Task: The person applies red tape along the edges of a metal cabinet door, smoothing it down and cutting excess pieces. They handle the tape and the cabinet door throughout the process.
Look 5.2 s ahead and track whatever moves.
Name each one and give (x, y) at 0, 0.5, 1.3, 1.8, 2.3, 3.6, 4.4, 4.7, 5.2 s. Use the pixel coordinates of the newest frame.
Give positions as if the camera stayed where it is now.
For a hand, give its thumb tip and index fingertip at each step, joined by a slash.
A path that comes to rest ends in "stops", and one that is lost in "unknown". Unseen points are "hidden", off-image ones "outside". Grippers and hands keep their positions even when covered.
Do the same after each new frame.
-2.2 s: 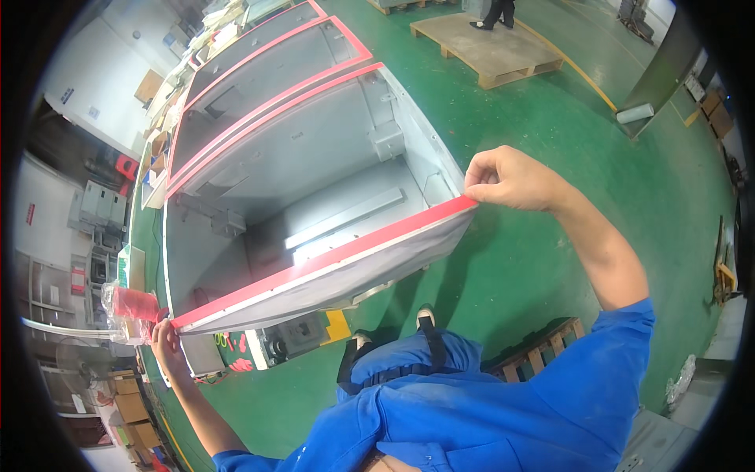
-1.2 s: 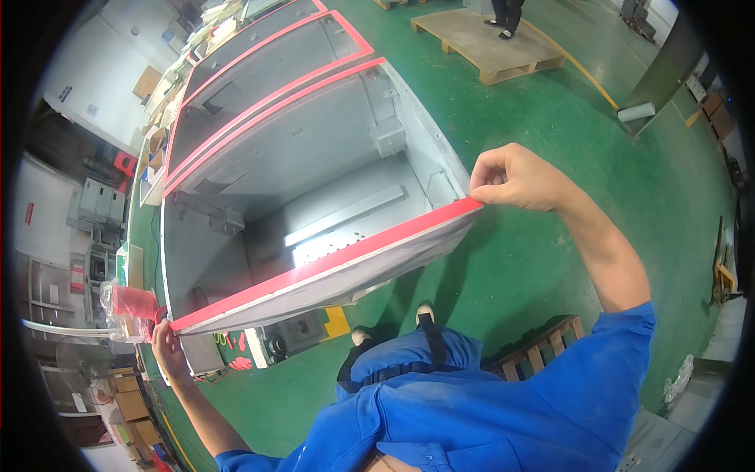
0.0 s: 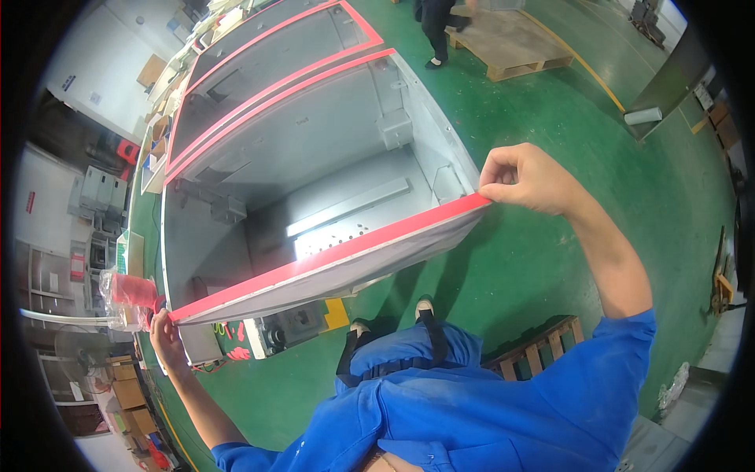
long red tape strip: (337, 251) (334, 252) (292, 275) (275, 284) (281, 277) (281, 276) (277, 277) (283, 275) (289, 273)
left hand: (163, 317)/(164, 314) (165, 316)/(165, 313) (171, 318)/(170, 322) (161, 327)/(159, 332) (177, 312)/(174, 318) stops
right hand: (487, 194)/(490, 192) (492, 182)/(488, 181) (499, 179)/(504, 182) (501, 178)/(509, 182) (501, 177)/(510, 180) (504, 177)/(508, 182) (508, 175)/(512, 180) (506, 177)/(508, 181) (503, 178)/(505, 183)

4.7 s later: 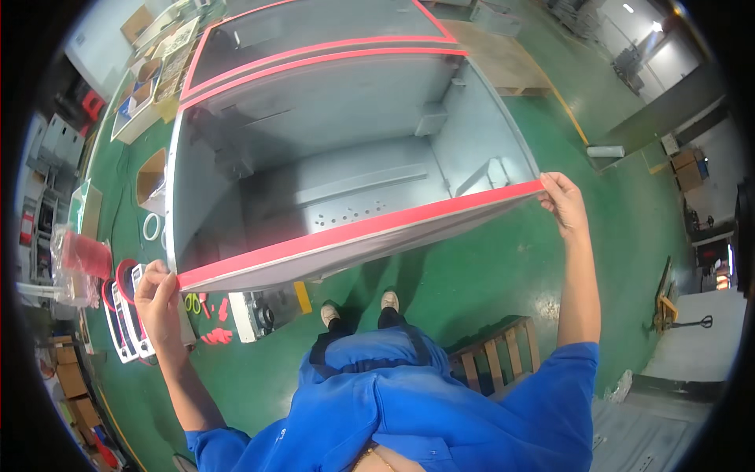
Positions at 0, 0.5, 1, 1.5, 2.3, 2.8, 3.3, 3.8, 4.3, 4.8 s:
long red tape strip: (359, 229) (368, 227) (362, 227) (355, 230) (333, 237) (329, 239) (316, 242) (309, 244) (301, 245) (287, 249)
left hand: (170, 275)/(166, 285) (169, 277)/(165, 286) (169, 278)/(166, 286) (171, 277)/(167, 285) (175, 279)/(172, 284) (174, 278)/(172, 285) (180, 278)/(175, 284) (180, 277)/(177, 286) stops
right hand: (543, 176)/(540, 180) (543, 176)/(538, 180) (547, 181)/(549, 171) (484, 214)/(488, 188) (450, 226)/(452, 193) (444, 227)/(444, 193) (448, 229)/(442, 198) (448, 227)/(443, 197) (366, 255)/(351, 220) (340, 260)/(324, 231)

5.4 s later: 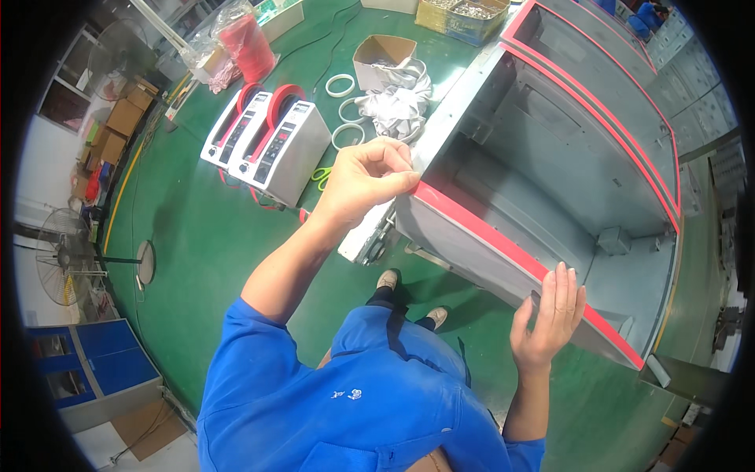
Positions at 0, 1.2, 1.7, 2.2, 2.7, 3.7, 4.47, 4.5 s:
grey metal cabinet: (537, 206) (537, 206) (537, 206) (536, 215) (542, 235) (544, 234) stops
long red tape strip: (527, 263) (520, 255) (539, 272) (546, 295) (586, 335) (594, 336) stops
left hand: (416, 181)/(407, 182) (414, 180)/(411, 141) (364, 178)/(370, 153) (432, 144)/(444, 123) (423, 213)/(425, 189) (529, 320)/(554, 298) (545, 323)/(550, 309) (545, 324)/(550, 310)
right hand: (536, 299)/(552, 273) (518, 288)/(535, 257) (399, 225)/(408, 188) (632, 371)/(643, 368) (648, 366)/(651, 351) (646, 357)/(648, 354) (654, 356)/(653, 357) (654, 354)/(653, 356)

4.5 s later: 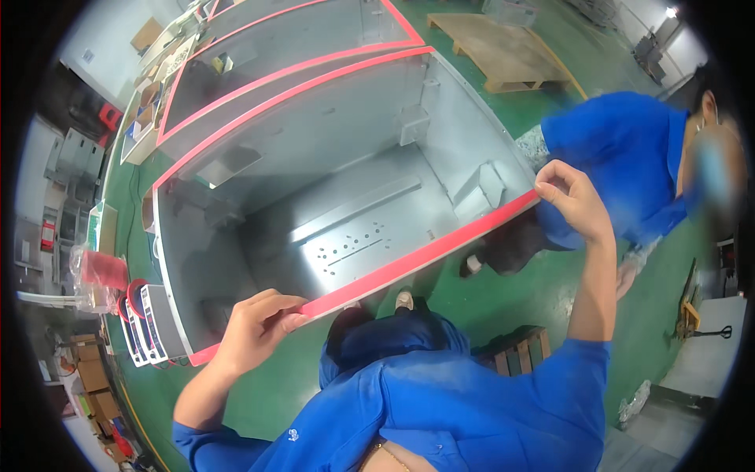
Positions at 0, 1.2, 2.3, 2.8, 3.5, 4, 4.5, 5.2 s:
long red tape strip: (385, 275) (373, 288) (400, 270) (408, 263) (407, 258) stops
left hand: (304, 320)/(301, 304) (325, 311)/(321, 308) (316, 313)/(313, 312) (314, 312)/(305, 312) (310, 307)/(300, 305) (308, 304)/(297, 300) (306, 305)/(295, 298) unknown

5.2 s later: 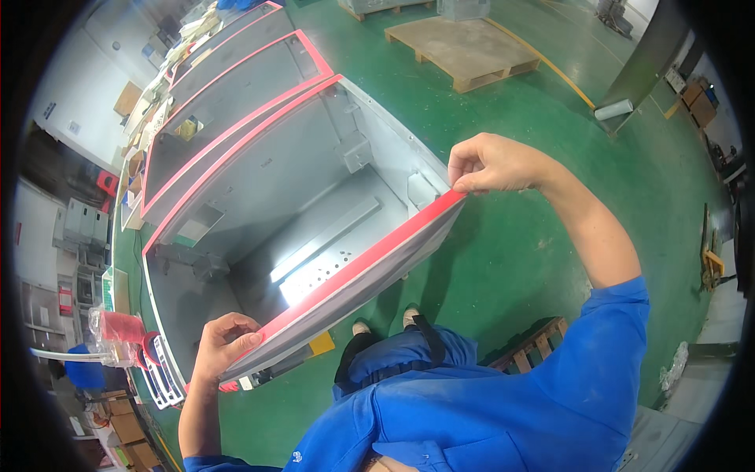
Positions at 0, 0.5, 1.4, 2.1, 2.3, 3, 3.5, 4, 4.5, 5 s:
grey metal cabinet: (296, 231) (297, 232) (295, 234) (294, 234) (294, 233) (278, 242) (260, 266) (193, 311) (179, 325) (177, 318)
long red tape strip: (335, 282) (335, 282) (334, 284) (331, 285) (331, 284) (316, 299) (313, 327) (249, 352) (206, 365) (206, 364)
right hand: (460, 188)/(463, 187) (460, 188)/(462, 187) (460, 187)/(463, 185) (461, 187)/(467, 181) (470, 172)/(472, 168) (469, 214)/(445, 183) (362, 305)/(329, 277) (237, 380)/(221, 365) (208, 400)/(194, 392) (205, 383)/(198, 380)

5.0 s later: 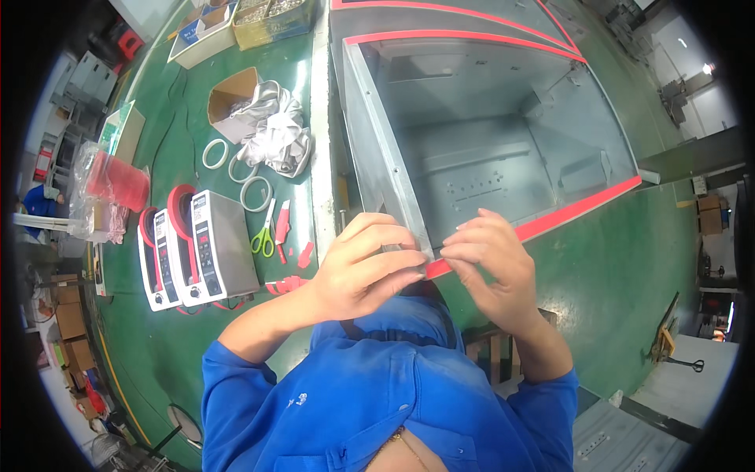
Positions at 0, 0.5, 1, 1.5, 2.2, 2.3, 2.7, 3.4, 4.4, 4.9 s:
grey metal cabinet: (478, 147) (488, 147) (502, 146) (502, 146) (498, 146) (497, 146) (497, 146) (488, 147) (509, 142) (495, 155)
long red tape strip: (550, 221) (554, 220) (557, 220) (553, 221) (556, 220) (556, 220) (558, 219) (548, 220) (567, 215) (580, 232)
left hand: (413, 276)/(421, 256) (424, 269)/(422, 263) (430, 263)/(422, 268) (415, 263)/(406, 267) (419, 264)/(410, 268) (419, 265)/(409, 267) (419, 265)/(411, 266) (395, 257)/(381, 264) (410, 280)/(440, 244) (450, 318)/(469, 274)
right hand: (455, 260)/(453, 253) (486, 254)/(491, 227) (496, 243)/(512, 209) (498, 242)/(512, 208) (498, 243)/(513, 209) (498, 244)/(513, 208) (499, 244)/(514, 209) (488, 257)/(497, 227) (625, 188)/(637, 174) (615, 197)/(630, 185)

